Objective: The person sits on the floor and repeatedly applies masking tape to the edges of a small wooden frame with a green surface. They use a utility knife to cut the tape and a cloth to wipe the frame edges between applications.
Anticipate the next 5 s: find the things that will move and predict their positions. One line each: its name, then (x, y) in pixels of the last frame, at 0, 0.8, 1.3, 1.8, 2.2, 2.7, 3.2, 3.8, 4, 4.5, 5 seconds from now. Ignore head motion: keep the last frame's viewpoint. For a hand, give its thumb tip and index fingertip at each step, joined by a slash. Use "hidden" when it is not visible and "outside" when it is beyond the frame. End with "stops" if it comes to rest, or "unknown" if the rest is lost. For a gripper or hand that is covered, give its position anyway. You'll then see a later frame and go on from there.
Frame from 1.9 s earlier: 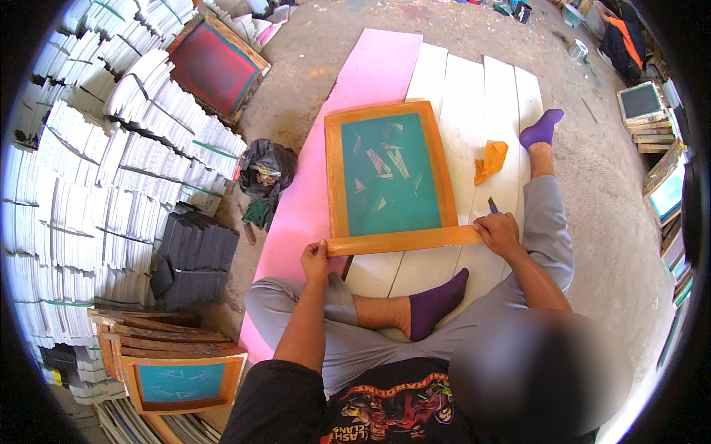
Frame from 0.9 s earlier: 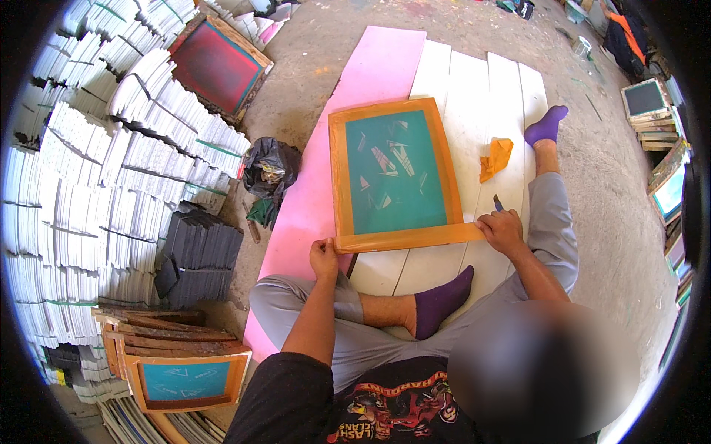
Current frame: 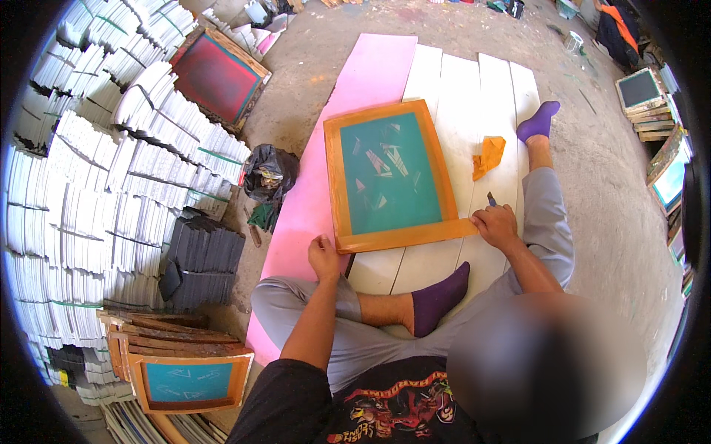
roll of brown tape: (481, 225) (481, 226) (475, 226) (475, 226) (479, 220) (489, 219) (493, 218) stops
blue utility knife: (492, 201) (492, 201) (492, 201) (492, 201) (492, 201) (492, 201) (525, 225) (478, 234) stops
left hand: (326, 235)/(319, 236) (339, 238)/(337, 240) (335, 241)/(325, 239) (456, 255)/(465, 232) (466, 253)/(473, 228) (473, 230)/(474, 221) (480, 220)/(471, 212) (484, 227)/(474, 215) (484, 228)/(473, 217) stops
right hand: (473, 220)/(478, 219) (473, 224)/(481, 222) (469, 223)/(477, 221) (470, 223)/(479, 223) (474, 218)/(475, 202) (500, 235)/(504, 219) (520, 240)/(527, 235) (475, 259)/(480, 236) stops

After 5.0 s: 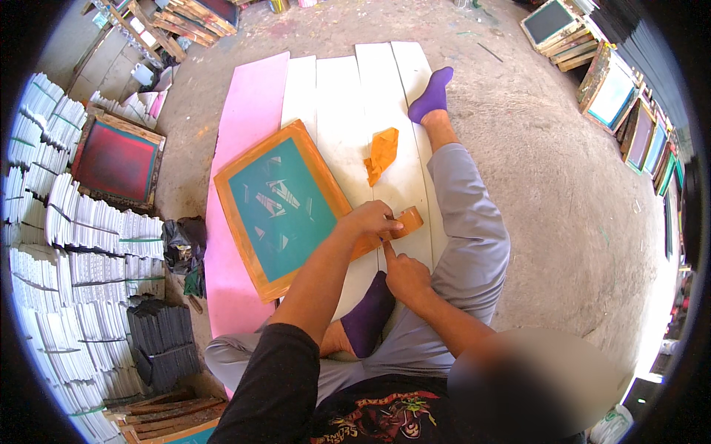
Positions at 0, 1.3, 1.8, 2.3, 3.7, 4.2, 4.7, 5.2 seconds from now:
roll of brown tape: (409, 220) (412, 178) (407, 181) stops
blue utility knife: (386, 241) (404, 223) (412, 235) stops
orange cloth: (382, 153) (382, 153) (382, 153) (382, 153) (382, 153) (382, 153) (366, 182) (347, 238)
left hand: (400, 229)/(387, 225) (409, 197)/(405, 178) (310, 224)/(293, 211) (249, 282)/(252, 283) (260, 281)/(271, 276) (265, 286)/(273, 286) (262, 285)/(269, 290) (254, 279)/(275, 281)
right hand: (395, 269)/(390, 240) (407, 252)/(412, 225) (382, 235)/(391, 231) (378, 227)/(385, 231) (372, 226)/(374, 222) (366, 214)/(376, 207) (376, 183)/(381, 179) (339, 286)/(348, 249)

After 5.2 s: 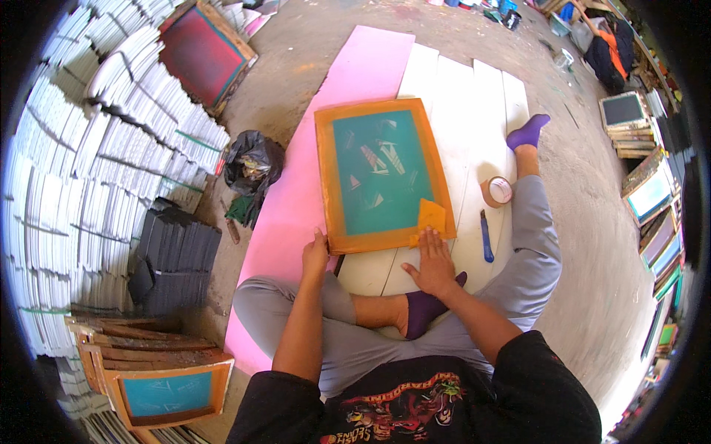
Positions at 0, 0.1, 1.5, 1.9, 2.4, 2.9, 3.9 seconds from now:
orange cloth: (430, 220) (406, 221) (439, 219) (436, 217) (447, 221) (444, 231) (336, 230)
left hand: (316, 228)/(332, 238) (314, 226)/(333, 237) (327, 231)/(326, 235) (323, 236)/(322, 237) (326, 237)/(325, 235) (321, 230)/(329, 239) (308, 209)/(319, 214)
right hand: (404, 262)/(424, 231) (381, 270)/(400, 235) (407, 263)/(425, 230) (409, 252)/(428, 223) (445, 233)/(453, 221) (445, 238)/(451, 224) (345, 268)/(333, 242)

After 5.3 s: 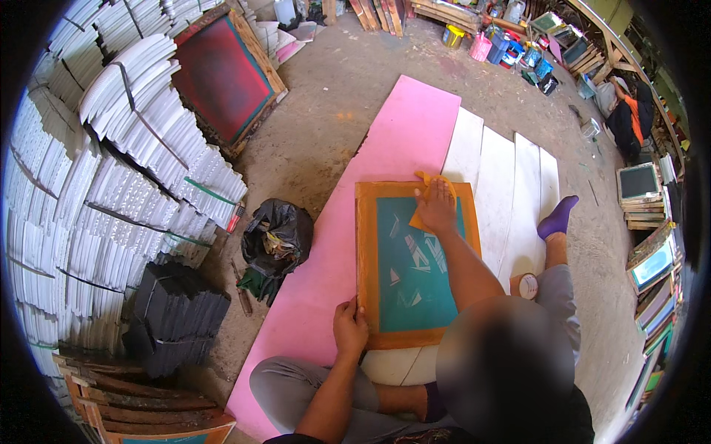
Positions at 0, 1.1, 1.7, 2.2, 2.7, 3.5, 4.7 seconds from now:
orange cloth: (431, 200) (473, 257) (466, 340) (397, 355) (456, 344) (475, 339) (465, 222)
left hand: (360, 309)/(355, 296) (354, 303)/(347, 291) (346, 295)/(346, 291) (351, 294)/(351, 291) (356, 301)/(350, 290) (349, 305)/(345, 293) (354, 307)/(348, 295)
right hand: (411, 193)/(428, 178) (447, 259)/(467, 239) (420, 341)/(447, 316) (363, 361)/(378, 329) (406, 341)/(433, 315) (461, 317)/(471, 305) (463, 195)/(465, 192)

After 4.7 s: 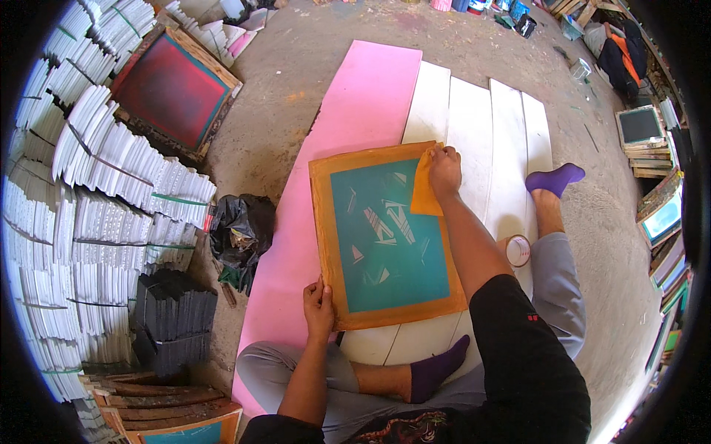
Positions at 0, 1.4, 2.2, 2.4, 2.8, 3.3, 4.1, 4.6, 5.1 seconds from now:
wooden frame with green screen: (388, 235) (393, 229) (405, 225) (397, 211) (393, 235) (387, 211) (389, 233) stops
orange cloth: (427, 186) (499, 322) stops
left hand: (328, 288)/(323, 276) (340, 283)/(334, 272) (286, 274)/(303, 252) (216, 256)/(260, 220) (244, 253)/(264, 208) (300, 245)/(320, 242) (373, 319)/(370, 303) (359, 315)/(352, 304) (359, 318)/(356, 305)
right hand: (434, 155)/(436, 151) (462, 278)/(468, 271) (508, 253)/(495, 245) (555, 213)/(531, 210) (531, 214)/(522, 183) (460, 225)/(463, 208) (404, 317)/(409, 299) (425, 308)/(430, 290) (494, 238)/(504, 223)

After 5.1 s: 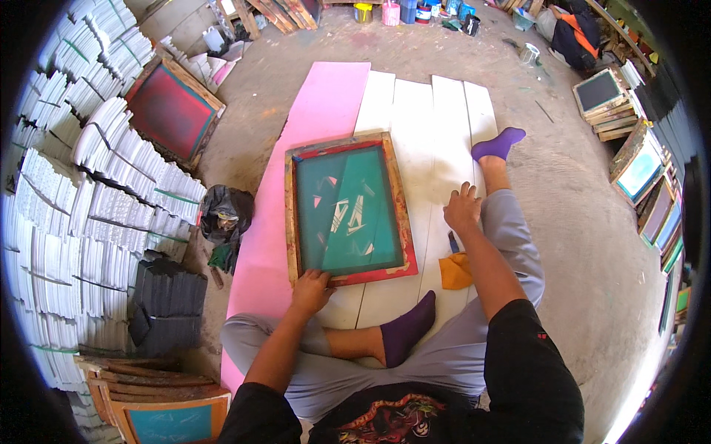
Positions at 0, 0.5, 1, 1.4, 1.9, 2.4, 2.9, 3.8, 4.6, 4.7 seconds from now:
roll of brown tape: (462, 209) (468, 210) (414, 226) (382, 280) (380, 281) (367, 300) (367, 297) (399, 258) (433, 273) (432, 272)
left hand: (331, 291)/(327, 278) (336, 290)/(332, 276) (385, 253)/(376, 230) (380, 266)/(374, 256) (363, 269)/(361, 268) (352, 291)/(354, 289) (351, 287)/(352, 287) (301, 258)/(304, 259) (307, 286)/(305, 289) (307, 285)/(305, 288)
right hand: (449, 208)/(457, 194) (449, 212)/(449, 205) (426, 217)/(428, 214) (382, 257)/(380, 250) (383, 291)/(391, 262) (381, 305)/(375, 282) (379, 305)/(372, 279) (403, 267)/(391, 238) (427, 286)/(429, 262) (425, 286)/(429, 261)

